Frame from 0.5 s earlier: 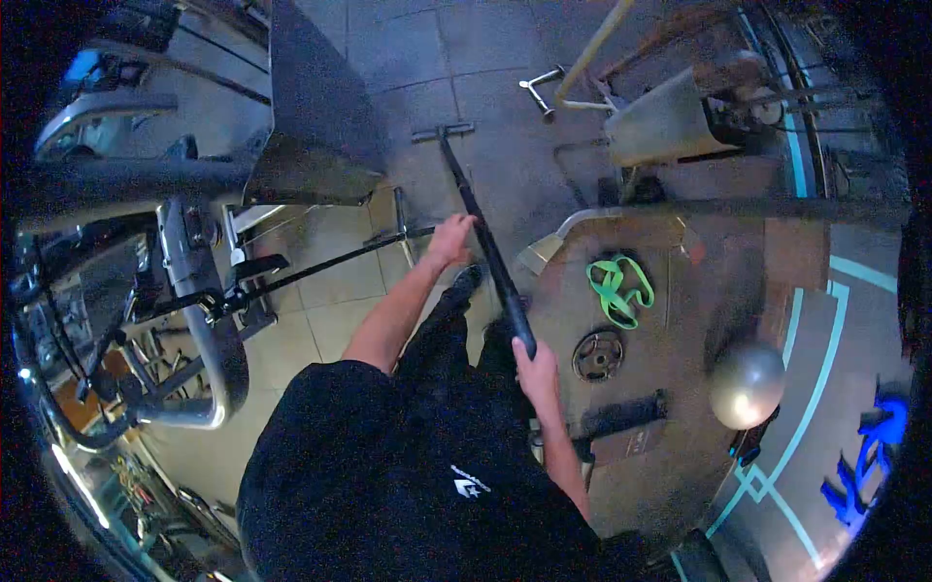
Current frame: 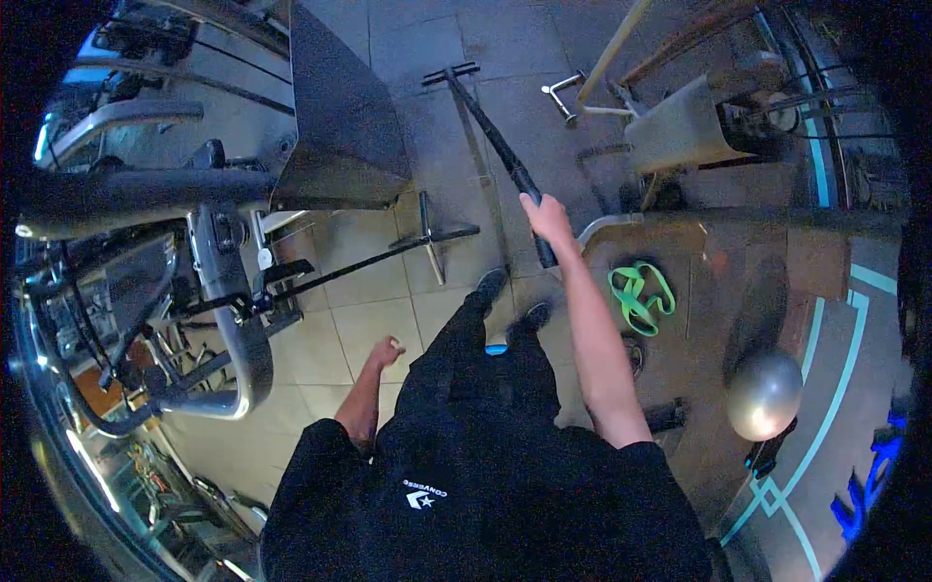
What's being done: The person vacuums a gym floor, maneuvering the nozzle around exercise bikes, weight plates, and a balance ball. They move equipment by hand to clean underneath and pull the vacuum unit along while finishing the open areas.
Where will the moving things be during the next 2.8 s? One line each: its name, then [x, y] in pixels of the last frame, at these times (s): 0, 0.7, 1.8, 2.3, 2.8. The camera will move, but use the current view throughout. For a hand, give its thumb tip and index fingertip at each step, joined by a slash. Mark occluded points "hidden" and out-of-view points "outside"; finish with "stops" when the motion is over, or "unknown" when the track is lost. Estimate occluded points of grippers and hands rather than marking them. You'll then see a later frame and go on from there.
black vacuum wand with floor nozzle: [504, 151] [517, 257] [524, 345] [543, 341] [544, 340]
blue vacuum hose: [495, 349] [495, 349] [495, 349] [534, 452] [560, 471]
left hand: [407, 350]/[398, 342] [521, 348]/[550, 344] [498, 370]/[508, 371] [522, 360]/[527, 358] [521, 359]/[526, 358]
right hand: [522, 196]/[537, 209] [528, 375]/[537, 374] [462, 400]/[467, 403] [456, 351]/[466, 352] [466, 428]/[468, 430]

